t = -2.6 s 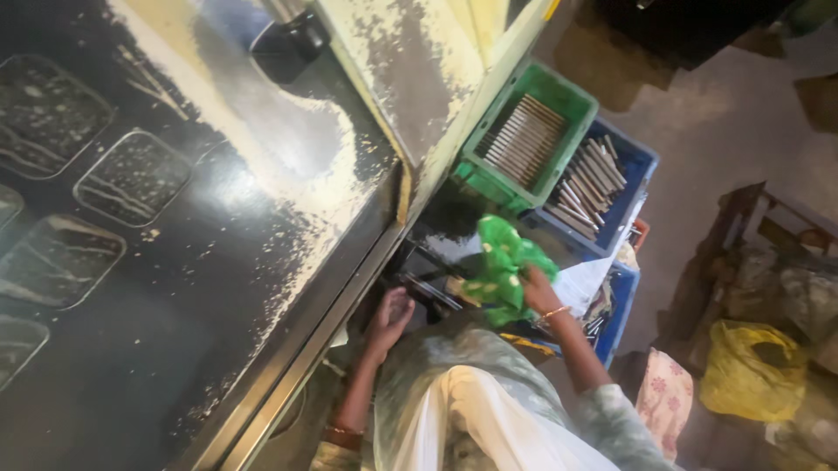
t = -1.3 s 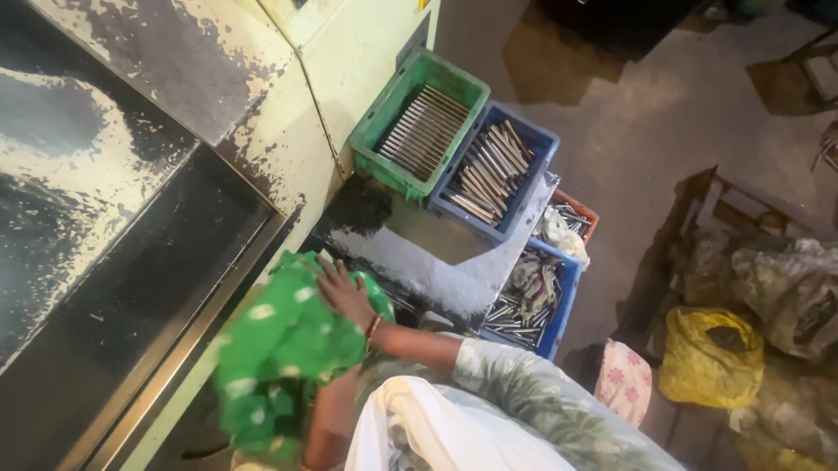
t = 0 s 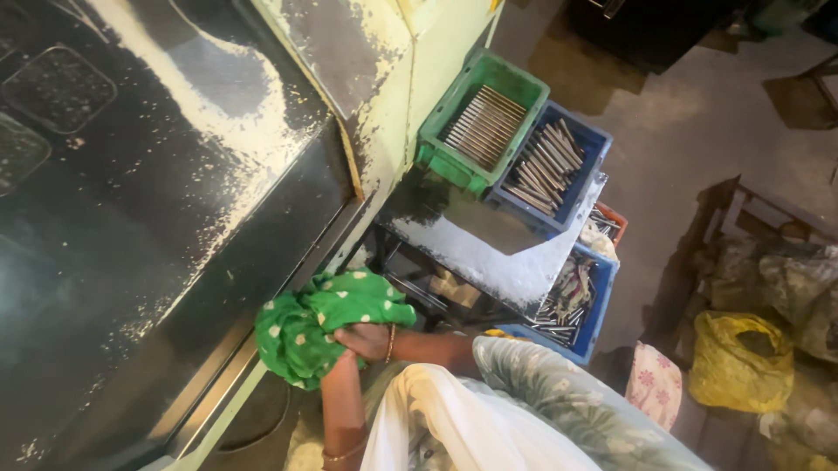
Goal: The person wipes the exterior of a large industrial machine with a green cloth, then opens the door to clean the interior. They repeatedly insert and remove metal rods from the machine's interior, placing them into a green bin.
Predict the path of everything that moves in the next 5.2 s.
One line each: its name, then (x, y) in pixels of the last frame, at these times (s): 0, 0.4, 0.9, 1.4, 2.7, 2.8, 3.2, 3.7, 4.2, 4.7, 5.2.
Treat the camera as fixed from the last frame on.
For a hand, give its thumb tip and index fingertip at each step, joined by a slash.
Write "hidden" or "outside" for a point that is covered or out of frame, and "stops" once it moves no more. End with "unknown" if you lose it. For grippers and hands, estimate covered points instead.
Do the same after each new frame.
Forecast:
green polka-dot cloth: (321, 324) (322, 320) (326, 304) (328, 293) (334, 288) (339, 284) (312, 290) (347, 275) (371, 238) (523, 249) (526, 236)
left hand: (342, 309)/(333, 285) (325, 331)/(311, 301) (338, 303)/(336, 278) (342, 311)/(343, 300) (321, 302)/(339, 287) (325, 295)/(345, 278) (314, 304)/(318, 272) (368, 286)/(342, 265) (434, 279)/(421, 254) (425, 278)/(420, 263) (443, 272)/(429, 255)
right hand: (338, 334)/(323, 319) (330, 333)/(325, 324) (335, 302)/(326, 267) (343, 296)/(330, 273) (316, 314)/(311, 295) (314, 308)/(308, 289) (304, 310)/(278, 268) (325, 307)/(299, 284) (404, 255)/(390, 236) (563, 228)/(556, 231) (503, 260)/(514, 236)

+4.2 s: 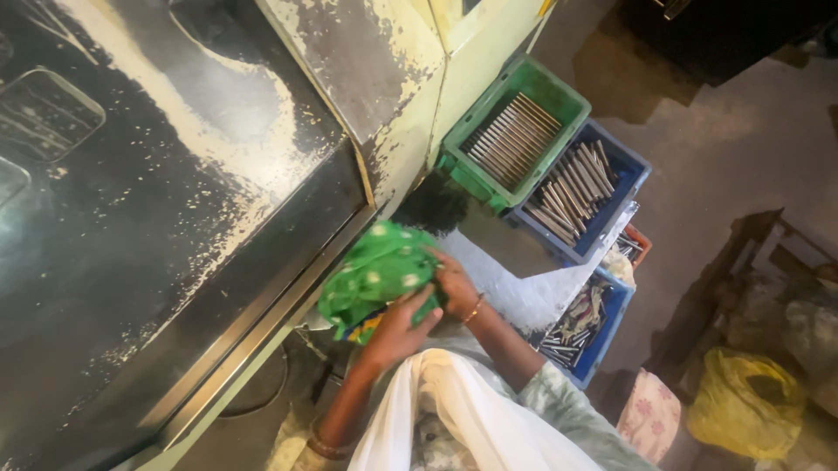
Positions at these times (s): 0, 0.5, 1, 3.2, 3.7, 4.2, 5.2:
green polka-dot cloth: (380, 277) (564, 277) (570, 268) (449, 277) stops
metal rod: hidden hidden hidden (551, 178) (558, 154) (549, 146) (544, 130)
black sliding machine door: (138, 203) (138, 203) (138, 203) (72, 226) (54, 230) (52, 235) (50, 240)
left hand: (440, 312)/(430, 282) (432, 313)/(428, 294) (450, 311)/(438, 289) outside outside outside outside
right hand: (413, 286)/(400, 266) (580, 265)/(573, 268) (514, 290)/(528, 267) (543, 174)/(552, 172) (562, 134)/(582, 137) (558, 132)/(584, 130) (548, 108)/(574, 114)

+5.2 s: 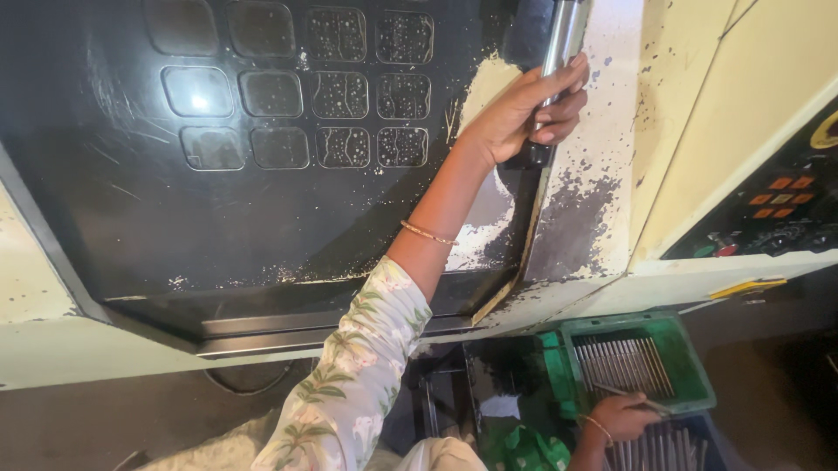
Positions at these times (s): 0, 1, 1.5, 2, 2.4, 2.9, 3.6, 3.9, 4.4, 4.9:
left hand: (578, 63)/(562, 93) (576, 65)/(557, 94) (593, 73)/(567, 101) (584, 72)/(573, 94) (576, 77)/(568, 89) (577, 81)/(570, 91) (572, 84)/(556, 104) (573, 83)/(560, 101) (552, 65)/(557, 101) (541, 65)/(550, 110)
right hand: (649, 385)/(666, 409) (649, 382)/(664, 406) (640, 383)/(658, 408) (631, 378)/(646, 404) stops

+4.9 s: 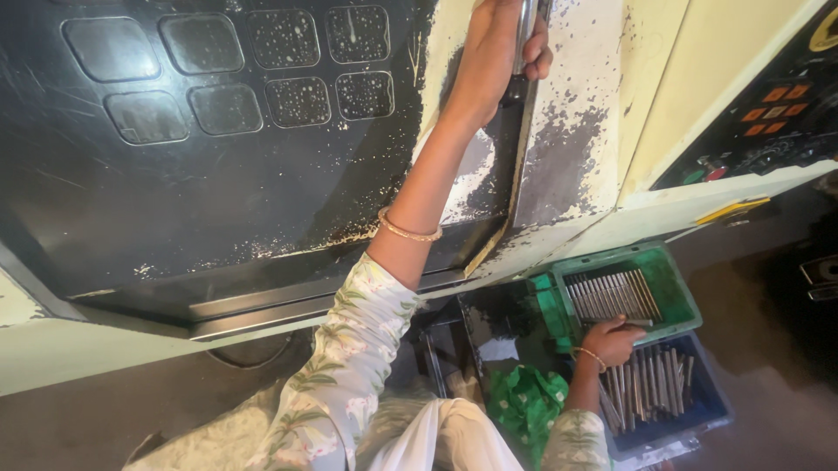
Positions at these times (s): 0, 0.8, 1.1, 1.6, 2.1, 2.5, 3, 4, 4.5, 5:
left hand: outside/(529, 37) outside/(527, 45) outside/(533, 42) outside/(547, 18) (532, 3)/(539, 24) (537, 7)/(541, 22) (532, 2)/(541, 18) outside/(548, 13) (532, 0)/(545, 14) (533, 1)/(545, 6)

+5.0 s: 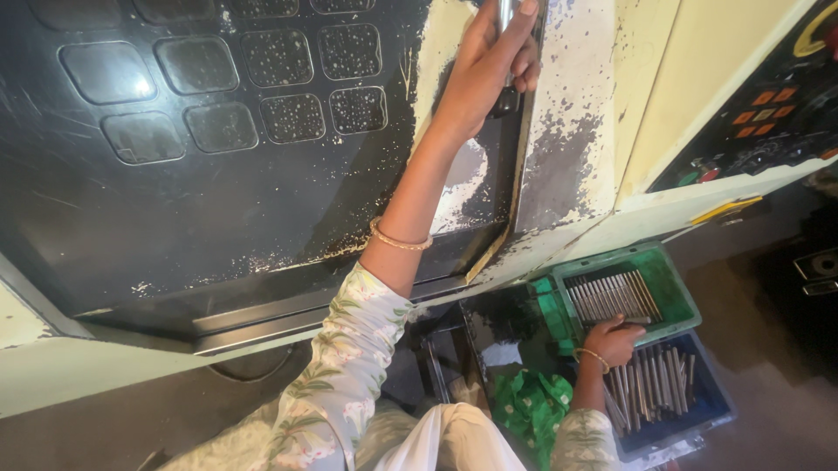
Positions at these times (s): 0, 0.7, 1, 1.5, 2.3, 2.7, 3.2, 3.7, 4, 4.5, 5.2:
left hand: (530, 9)/(541, 14) (528, 10)/(543, 9) (527, 9)/(542, 3) (525, 10)/(538, 11) (521, 12)/(535, 7) (519, 13)/(531, 18) (526, 9)/outside (527, 4)/outside (526, 3)/outside (523, 2)/(522, 29) outside/(525, 38)

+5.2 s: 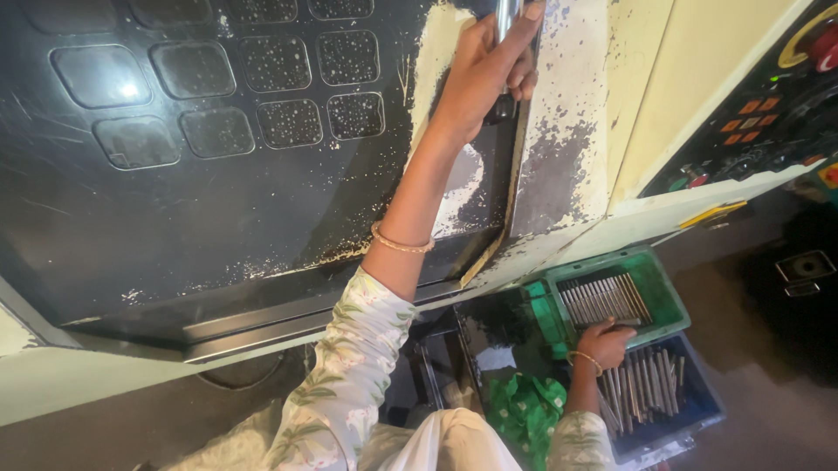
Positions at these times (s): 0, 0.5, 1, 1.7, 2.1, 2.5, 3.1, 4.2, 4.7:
metal rod: (615, 323) (616, 320) (617, 318) (618, 319) (619, 318) (618, 316) (622, 315) (601, 335) (588, 365)
black sliding machine door: (245, 169) (242, 173) (240, 176) (244, 175) (244, 175) (244, 177) (244, 177) (244, 174) (175, 202)
left hand: (534, 14)/(527, 52) (533, 14)/(536, 37) (522, 9)/(532, 37) (524, 6)/(527, 45) (526, 7)/(541, 26) (523, 11)/(541, 21) (522, 11)/(540, 24) (519, 32)/(514, 54) (343, 61)/(346, 95)
right hand: (613, 311)/(628, 326) (613, 309)/(628, 324) (612, 308)/(628, 324) (614, 308)/(629, 324) (614, 307)/(629, 323) (615, 305)/(631, 321) (617, 303)/(633, 319) (606, 320)/(636, 333) (592, 351)/(624, 368)

